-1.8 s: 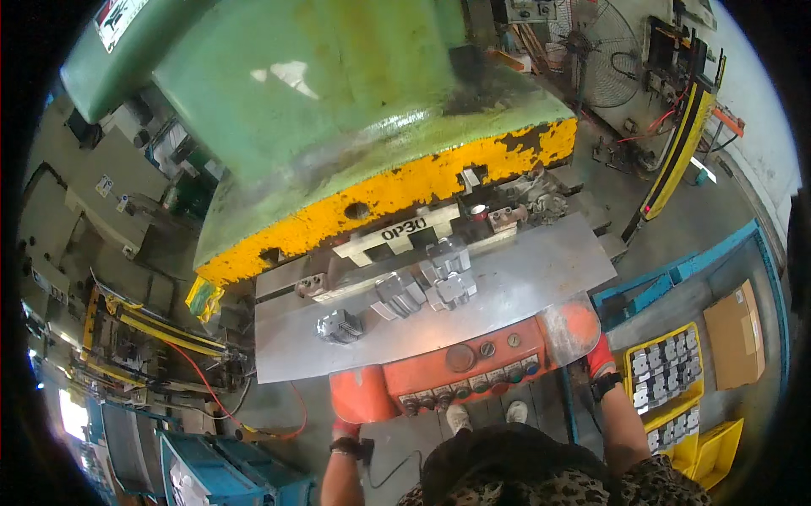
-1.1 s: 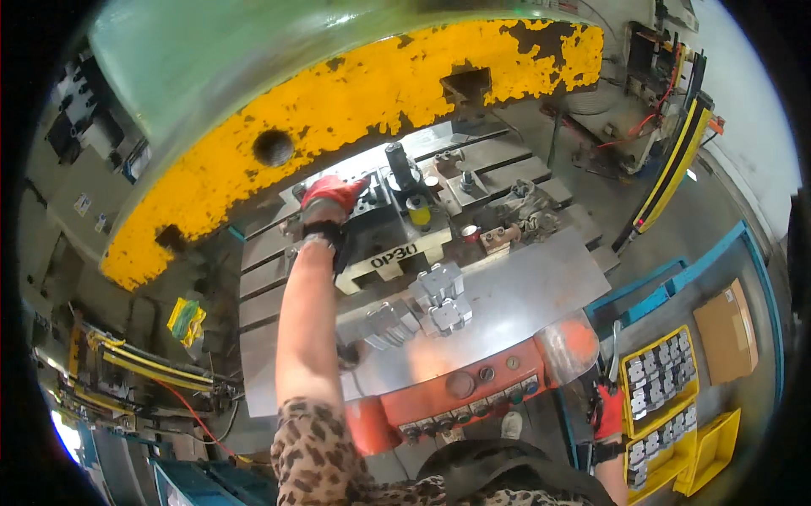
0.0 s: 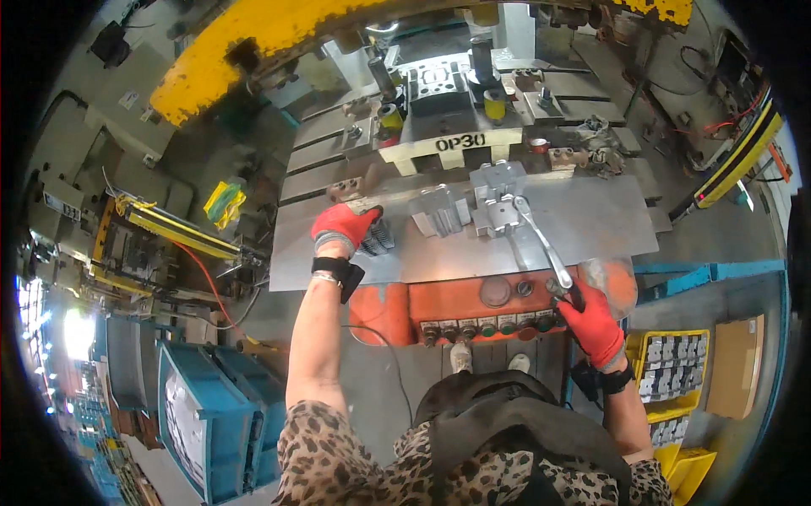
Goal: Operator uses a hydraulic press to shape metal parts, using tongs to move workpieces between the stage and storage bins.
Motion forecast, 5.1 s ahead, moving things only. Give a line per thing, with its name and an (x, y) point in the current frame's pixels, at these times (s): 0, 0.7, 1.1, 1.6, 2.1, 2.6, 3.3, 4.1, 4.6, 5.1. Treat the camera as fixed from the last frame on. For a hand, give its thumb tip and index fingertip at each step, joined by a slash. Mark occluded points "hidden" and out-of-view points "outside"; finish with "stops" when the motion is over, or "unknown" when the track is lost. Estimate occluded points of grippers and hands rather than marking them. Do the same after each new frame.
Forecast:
metal tongs: (546, 249) (483, 111) (463, 91) (636, 200) hidden hidden hidden (569, 272) (537, 252) (558, 220)
stamped metal plate: (503, 214) (431, 73) (432, 78) (434, 76) (434, 76) (434, 76) (434, 76) (430, 76) (362, 208) (356, 224)
stamped metal plate: hidden (502, 218) (502, 218) (502, 218) (502, 218) (502, 218) (502, 218) (502, 218) (502, 215) (505, 178)
left hand: (379, 210)/(357, 218) (364, 253)/(342, 213) (332, 279)/(312, 255) (327, 320)/(320, 307) (376, 326)/(368, 314) (372, 329)/(366, 319) (352, 174)/(336, 172) (440, 79)/(405, 80) (375, 208)/(354, 213) (357, 233)/(331, 211)
right hand: (559, 302)/(564, 280) (497, 156)/(504, 160) (467, 123)/(480, 122) (618, 256)/(628, 242) (603, 296)/(602, 291) (604, 296)/(602, 291) (604, 323)/(608, 317) (568, 339)/(586, 310) (552, 309)/(556, 284) (570, 293)/(577, 265)

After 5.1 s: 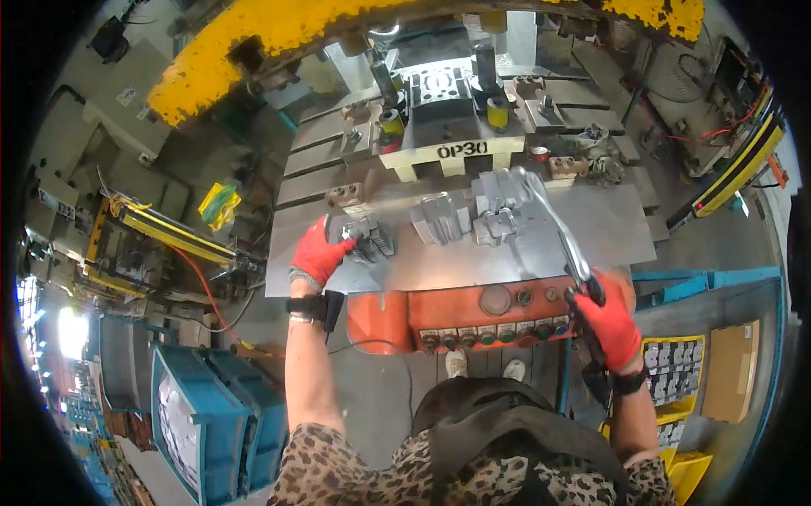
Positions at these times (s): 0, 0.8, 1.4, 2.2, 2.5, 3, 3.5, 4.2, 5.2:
metal tongs: (560, 230) (465, 95) (549, 139) hidden hidden hidden (627, 330) (535, 259) (503, 136)
stamped metal plate: (507, 187) (438, 84) (436, 82) (436, 82) (436, 82) (435, 82) (433, 81) (403, 92) (361, 235)
stamped metal plate: (497, 225) (497, 225) (497, 225) (497, 225) (497, 225) (497, 225) (497, 225) (500, 223) (437, 93)
left hand: (355, 240)/(329, 216) (362, 271)/(343, 213) (309, 307)/(298, 291) (369, 333)/(361, 326) (371, 336)/(362, 330) (353, 328)/(343, 323) (433, 81)/(400, 86) (427, 101)/(393, 101) (336, 250)/(324, 240)
right hand: (570, 302)/(577, 274) (476, 128)/(487, 130) (568, 194)/(573, 168) (602, 305)/(601, 300) (602, 304)/(600, 299) (603, 308)/(600, 302) (605, 361)/(613, 359) (546, 311)/(554, 286) (514, 188)/(515, 189)

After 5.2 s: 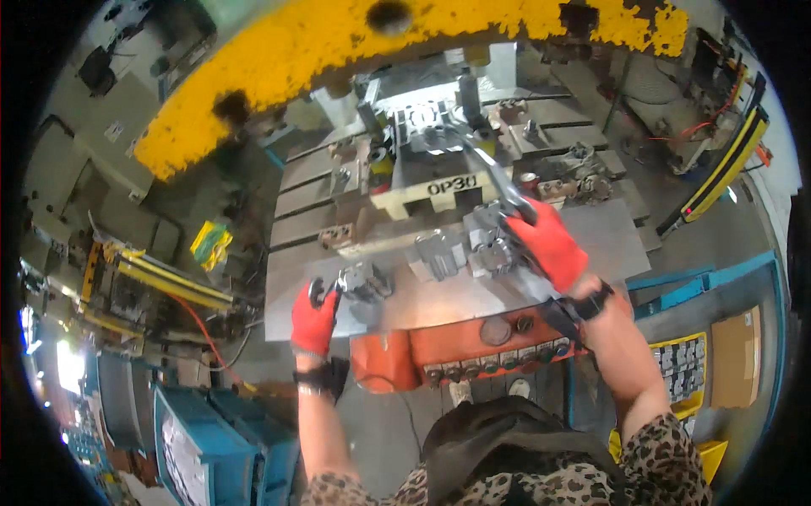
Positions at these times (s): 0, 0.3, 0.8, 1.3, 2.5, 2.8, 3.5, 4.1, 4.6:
metal tongs: (492, 171) (455, 129) (447, 130) (447, 134) hidden hidden hidden (631, 369) (529, 286)
stamped metal plate: (423, 129) (423, 119) (419, 119) (421, 121) (422, 123) (422, 123) (422, 123) (424, 105) (368, 202)
left hand: (334, 293)/(321, 284) (327, 317)/(316, 303) (334, 314)/(321, 298) (329, 323)/(315, 306) (371, 374)/(360, 366) (373, 374)/(362, 369) (331, 312)/(314, 315) (446, 108)/(421, 111) (387, 203)/(352, 206)
right hand: (506, 222)/(507, 222) (456, 160)/(470, 162) (449, 157)/(464, 159) (453, 169)/(461, 170) (598, 318)/(596, 309) (599, 316)/(596, 312) (603, 331)/(601, 324) (598, 406)/(610, 400) (543, 334)/(548, 307)

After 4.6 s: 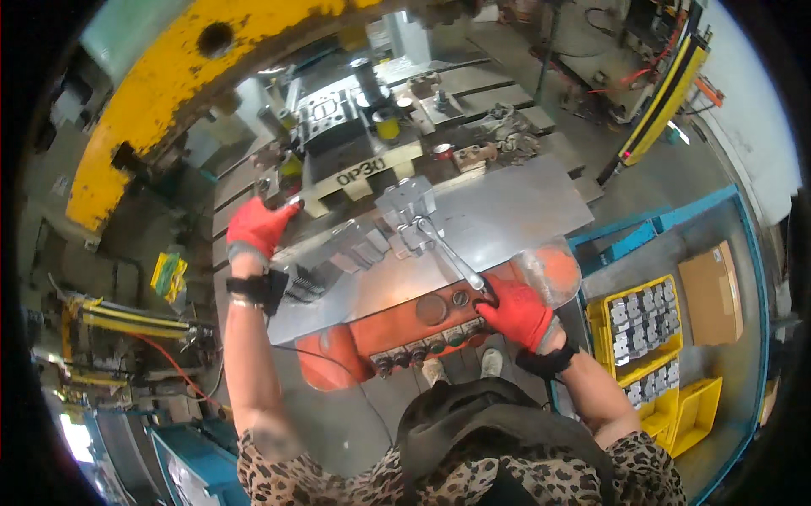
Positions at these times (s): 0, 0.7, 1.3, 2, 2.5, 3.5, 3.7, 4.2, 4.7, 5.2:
metal tongs: (456, 259) (465, 229) (355, 115) (484, 153) hidden hidden hidden (607, 315) (468, 256) (471, 264)
stamped metal plate: (281, 206) (280, 271) (288, 279) (288, 279) (288, 279) (288, 279) (288, 279) (288, 279) (288, 279) hidden
stamped metal plate: (417, 233) (404, 201) (327, 114) (324, 112) (324, 112) (324, 112) (324, 112) (334, 103) (291, 139) (283, 263)
left hand: (299, 204)/(270, 213) (281, 278)/(264, 265) (275, 318)/(249, 297) (274, 357)/(258, 344) (338, 367)/(331, 360) (296, 351)/(292, 360) (269, 286)/(259, 297) (347, 97)/(323, 102) (311, 138)/(282, 148) (292, 258)/(277, 266)
right hand: (481, 306)/(482, 277) (502, 286)/(500, 256) (371, 146)/(382, 142) (503, 212)/(506, 186) (559, 280)/(554, 272) (558, 281)/(553, 274) (562, 297)/(560, 291) (580, 353)/(589, 347) (492, 312)/(497, 280) (497, 315)/(497, 286)

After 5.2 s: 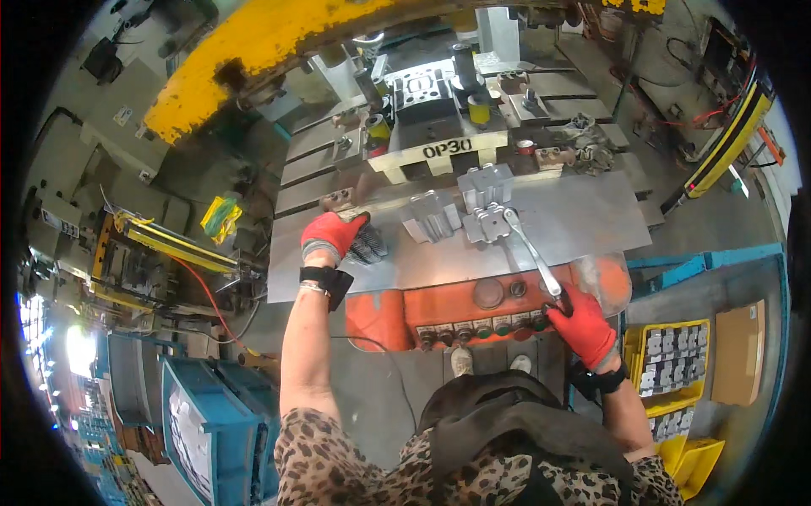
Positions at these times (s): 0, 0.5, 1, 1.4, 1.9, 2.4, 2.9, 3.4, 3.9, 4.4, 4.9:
metal tongs: (536, 257) (511, 177) (443, 97) (443, 91) (440, 95) (456, 104) (636, 299) hidden hidden hidden (636, 355)
stamped metal plate: (354, 219) (352, 235) (352, 235) (352, 235) (352, 235) (352, 235) (352, 235) (352, 235) (352, 235) (352, 235) hidden
stamped metal plate: (489, 224) (457, 140) (421, 89) (420, 86) (417, 89) (418, 88) (418, 88) (418, 88) (418, 88) (418, 88) (416, 77)
left hand: (364, 216)/(345, 221) (338, 249)/(319, 229) (313, 279)/(298, 263) (316, 281)/(299, 266) (317, 287)/(302, 271) (309, 299)/(295, 284) (374, 341)/(371, 330) (371, 335)/(366, 328) (370, 337)/(366, 333) (337, 206)/(326, 211) (446, 80)/(422, 79)
right hand: (550, 311)/(555, 283) (526, 228)/(528, 221) (443, 128)/(459, 129) (456, 124)/(467, 123) (450, 128)/(455, 131) (485, 136)/(483, 124) (614, 324)/(618, 320) (601, 294)/(600, 289) (600, 293)/(598, 286) (599, 320)/(598, 319) (603, 383)/(616, 377)

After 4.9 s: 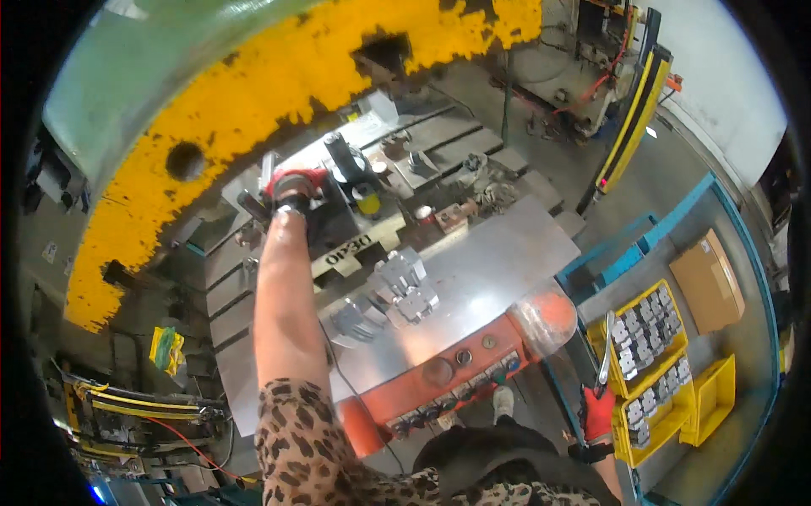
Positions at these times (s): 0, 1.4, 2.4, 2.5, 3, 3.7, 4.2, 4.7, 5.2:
metal tongs: (606, 350) (423, 265) (323, 197) (323, 194) (479, 223) hidden hidden hidden (600, 334)
stamped metal plate: (299, 177) (287, 361) (287, 361) (287, 361) (287, 361) (287, 361) (287, 361) (287, 361) hidden
stamped metal plate: (416, 302) (358, 236) (301, 190) (301, 189) (304, 188) stops
left hand: (328, 172)/(305, 177) (271, 385)/(263, 383) (277, 411)/(270, 405) (280, 409)/(271, 404) (296, 443)/(290, 439) (355, 430)/(348, 430) (357, 433)/(350, 435) (305, 421)/(295, 425) (319, 178)/(291, 187)
right hand: (585, 389)/(595, 377) (459, 316)/(458, 304) (344, 228)/(350, 225) (343, 225)/(349, 223) (502, 280)/(503, 252) (547, 311)/(542, 307) (547, 311)/(543, 307) (552, 317)/(547, 312) (587, 371)/(594, 366)

